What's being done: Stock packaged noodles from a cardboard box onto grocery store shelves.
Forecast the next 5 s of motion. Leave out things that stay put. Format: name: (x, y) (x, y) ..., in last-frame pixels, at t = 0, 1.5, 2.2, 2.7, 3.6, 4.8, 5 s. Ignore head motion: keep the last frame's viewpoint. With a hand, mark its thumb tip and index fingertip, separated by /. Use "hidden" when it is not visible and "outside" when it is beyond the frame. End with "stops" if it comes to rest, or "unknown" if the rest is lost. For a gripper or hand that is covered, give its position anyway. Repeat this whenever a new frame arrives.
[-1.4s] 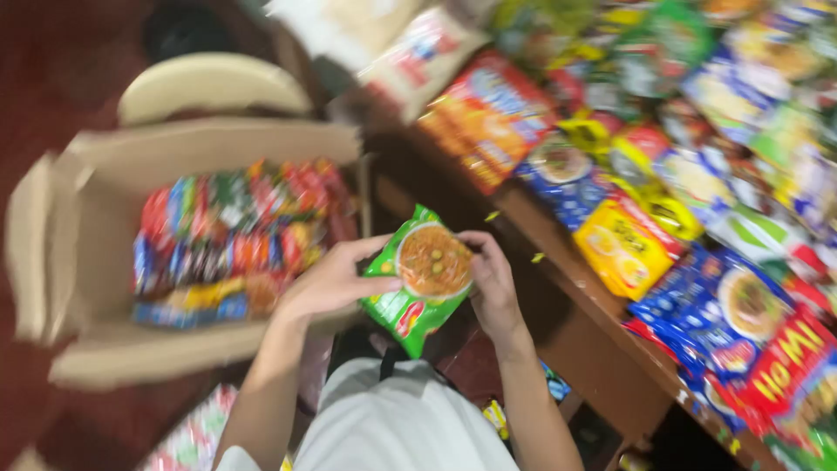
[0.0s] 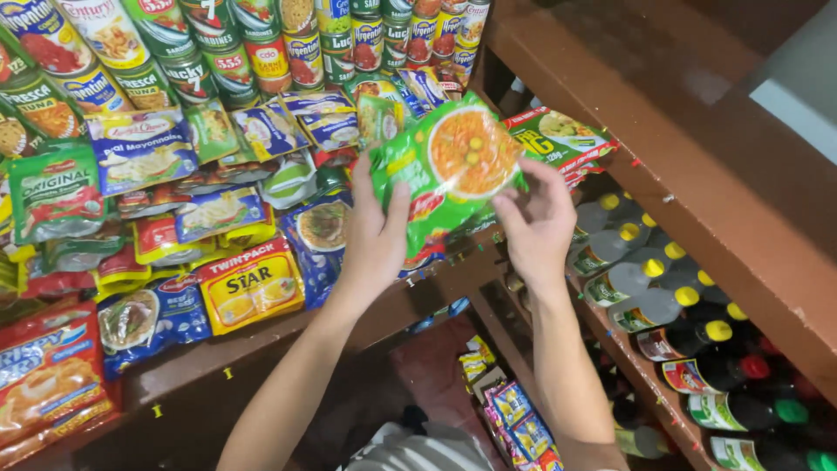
bright green noodle packet: (447, 173) (480, 162) (484, 146) stops
left hand: (402, 184)/(376, 147) (517, 145)/(500, 90) (378, 298)/(363, 254) outside outside outside outside
right hand: (496, 197)/(519, 160) (522, 139)/(519, 107) (413, 313)/(409, 296) outside outside outside outside

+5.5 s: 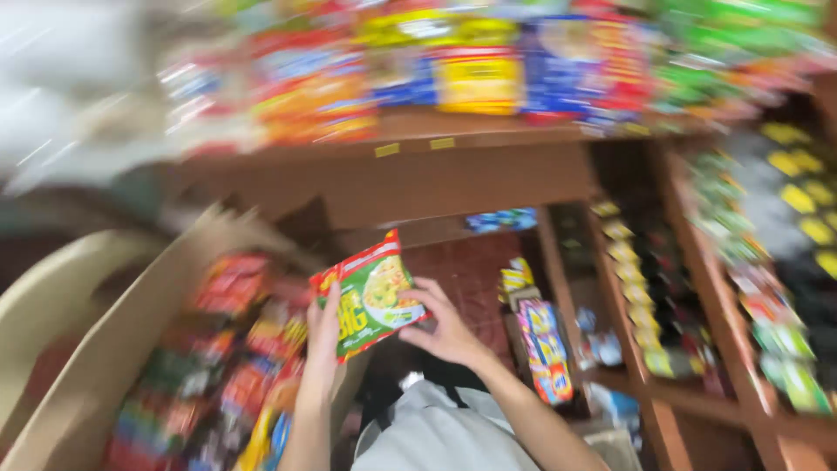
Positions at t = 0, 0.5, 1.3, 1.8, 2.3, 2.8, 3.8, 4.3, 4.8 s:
green Xtra Big noodle packet: (370, 297) (654, 289) outside outside outside outside stops
left hand: (333, 286)/(344, 281) (640, 255)/(640, 247) outside outside outside outside (356, 335)/(351, 322) (280, 397)/(265, 384) (274, 391)/(263, 384)
right hand: (407, 330)/(404, 295) (670, 334)/(696, 306) outside outside outside outside (404, 325)/(398, 302) (288, 359)/(279, 346) (293, 335)/(297, 314)

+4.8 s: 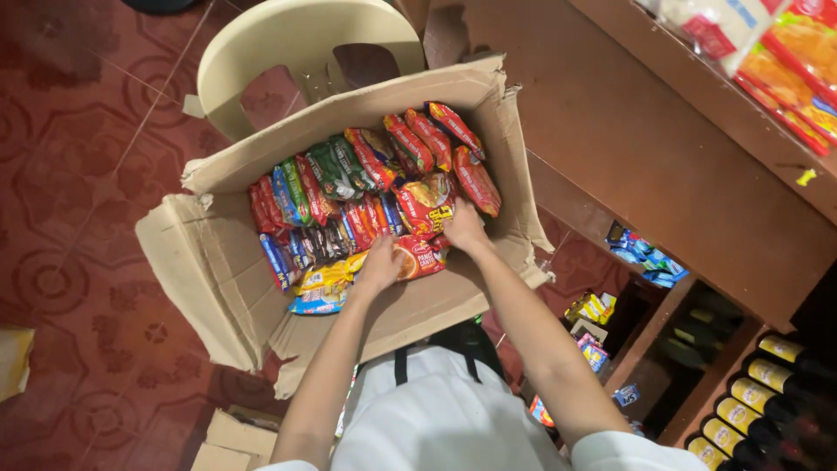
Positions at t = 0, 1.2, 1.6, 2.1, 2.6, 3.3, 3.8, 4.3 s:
red Xtra Big noodle packet: (429, 204) (433, 213) (555, 243) (738, 421) outside outside outside outside
left hand: (402, 253)/(395, 238) (400, 196)/(406, 201) (520, 210)/(515, 227) (756, 368)/(745, 384) outside outside outside outside
right hand: (444, 220)/(457, 204) (489, 215)/(480, 206) (619, 289)/(601, 288) outside outside outside outside outside

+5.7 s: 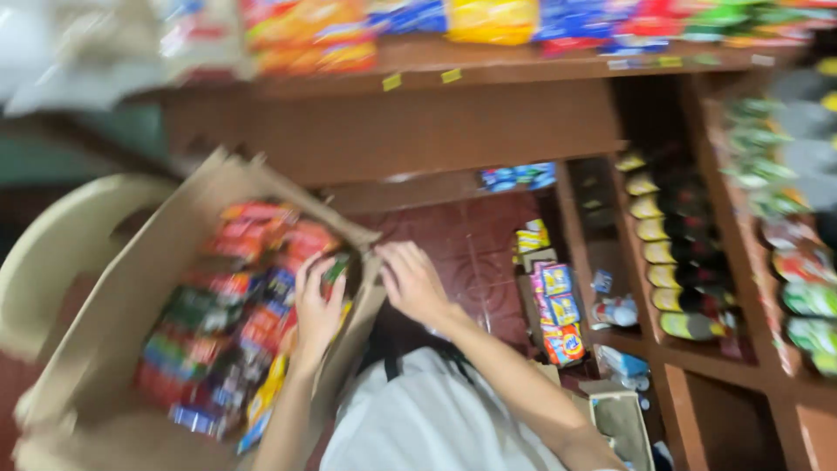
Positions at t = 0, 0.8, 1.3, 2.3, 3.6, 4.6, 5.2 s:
yellow Xtra Big noodle packet: (311, 239) (311, 239) (300, 238) (288, 310) (605, 286) outside outside
left hand: (341, 278)/(331, 261) (308, 357)/(287, 340) (284, 349)/(263, 336) (252, 315)/(254, 305) (599, 235)/(611, 254) outside outside
right hand: (384, 269)/(380, 249) (324, 324)/(314, 306) (309, 265)/(296, 222) (291, 291)/(284, 279) (666, 323)/(704, 311) outside outside

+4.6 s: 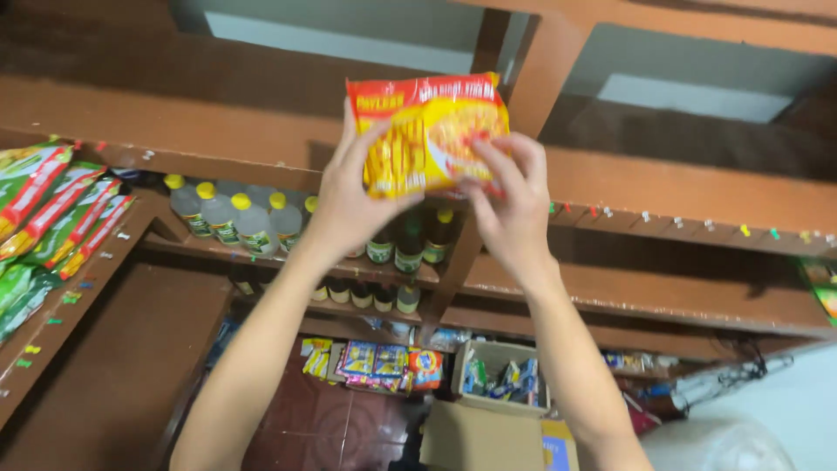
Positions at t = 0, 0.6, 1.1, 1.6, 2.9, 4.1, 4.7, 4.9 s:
yellow Xtra Big noodle packet: (426, 136) (442, 121) (435, 133) (439, 125) hidden hidden hidden hidden
left hand: (418, 196)/(383, 120) (435, 156)/(411, 76) (468, 133)/(470, 107) (471, 128)/(477, 71) outside outside outside outside
right hand: (464, 189)/(478, 148) (471, 169)/(486, 130) (444, 183)/(475, 132) (442, 192)/(479, 133) outside outside outside outside

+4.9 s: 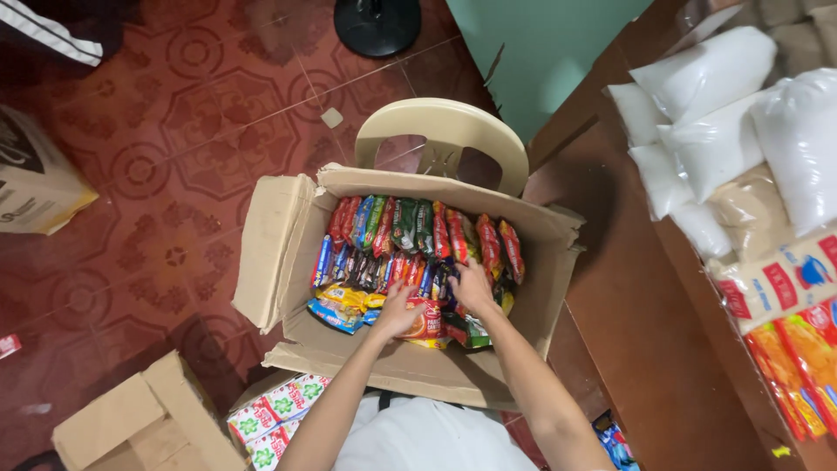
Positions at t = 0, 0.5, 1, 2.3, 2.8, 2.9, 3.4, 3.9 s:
green Xtra Big noodle packet: hidden (418, 284) (425, 263) outside outside outside hidden hidden
left hand: (424, 306)/(414, 286) (400, 258)/(420, 266) (420, 276)/(401, 258) outside outside outside outside unknown
right hand: (452, 279)/(457, 265) (448, 288)/(437, 291) (466, 299)/(451, 301) outside outside outside unknown

